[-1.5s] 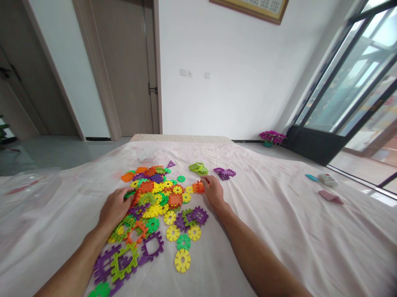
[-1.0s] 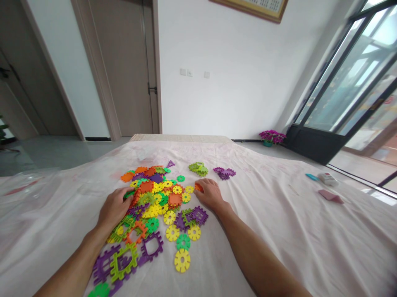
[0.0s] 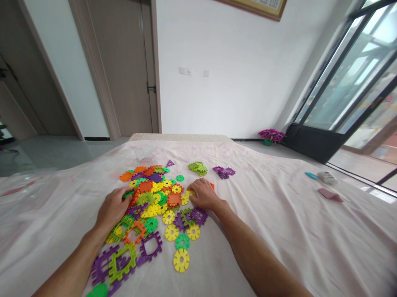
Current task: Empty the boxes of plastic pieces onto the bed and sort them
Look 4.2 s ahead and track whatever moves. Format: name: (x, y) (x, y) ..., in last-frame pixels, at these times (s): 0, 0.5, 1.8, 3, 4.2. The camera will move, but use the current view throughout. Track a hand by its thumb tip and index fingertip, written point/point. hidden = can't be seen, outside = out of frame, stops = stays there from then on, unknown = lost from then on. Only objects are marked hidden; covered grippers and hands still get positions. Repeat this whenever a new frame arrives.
right hand: (192, 196)/(188, 191) (190, 192)/(185, 188) (184, 199)/(182, 195) (181, 205)/(183, 197) (181, 205)/(184, 196)

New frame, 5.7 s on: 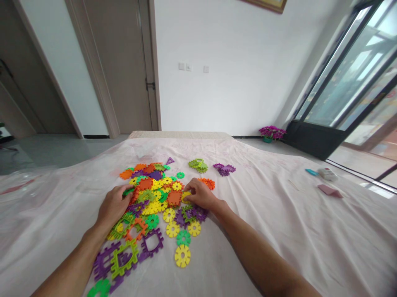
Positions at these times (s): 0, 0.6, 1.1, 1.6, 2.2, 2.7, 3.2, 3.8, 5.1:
yellow slotted disc: (185, 195) (188, 195) (190, 186) hidden hidden (224, 188) stops
purple window square piece: (198, 213) (198, 213) (198, 213) (198, 213) (198, 213) (199, 213) (200, 212) (224, 171) (226, 176)
lime green toothed frame: (188, 214) (188, 214) (188, 214) (188, 214) (188, 214) (188, 214) (188, 214) (188, 214) (201, 169)
right hand: (185, 200)/(185, 192) (186, 198)/(189, 193) (190, 188)/(188, 188) unknown

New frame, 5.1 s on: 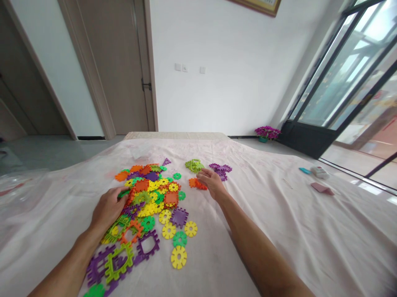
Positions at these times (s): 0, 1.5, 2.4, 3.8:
solid purple square piece: (179, 217) hidden (215, 172) (215, 172)
yellow slotted disc: (191, 229) (191, 229) (191, 229) (215, 190)

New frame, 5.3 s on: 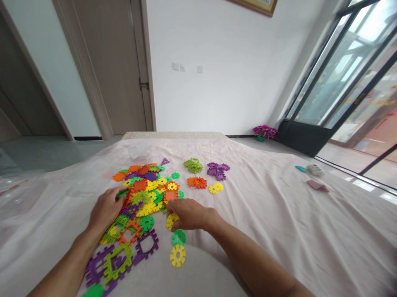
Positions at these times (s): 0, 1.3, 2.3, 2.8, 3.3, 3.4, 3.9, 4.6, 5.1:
yellow slotted disc: (172, 223) (215, 194) stops
yellow slotted disc: (172, 219) (215, 191) (215, 191) (215, 191) hidden hidden hidden hidden hidden
solid orange square piece: (171, 196) (173, 192) (190, 180) stops
yellow slotted disc: hidden (168, 200) (168, 198) (174, 188) (191, 180) (197, 178) (202, 180) (210, 184) (210, 184)
right hand: (173, 231)/(169, 218) (173, 198)/(175, 185) (168, 206)/(167, 201) (179, 190)/(176, 191) (194, 177)/(190, 177) (201, 175)/(196, 174) (206, 177)/(202, 180) (181, 196)/(170, 191) (182, 196)/(171, 192)

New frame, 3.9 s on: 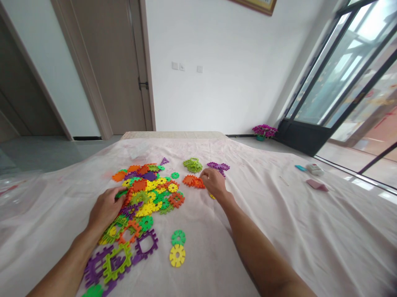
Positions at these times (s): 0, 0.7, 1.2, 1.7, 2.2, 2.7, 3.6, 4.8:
yellow slotted disc: (202, 180) (209, 184) stops
yellow slotted disc: (172, 188) (172, 188) (175, 192) (178, 193) hidden hidden (213, 189) (213, 189)
orange window square piece: (176, 200) (176, 200) (176, 203) (177, 209) stops
right hand: (206, 177)/(201, 179) (181, 196)/(170, 191) (182, 195)/(171, 192) (181, 197)/(174, 192) (182, 189)/(178, 190) (191, 183)/(190, 185) (183, 197)/(180, 199) (184, 198)/(179, 198)

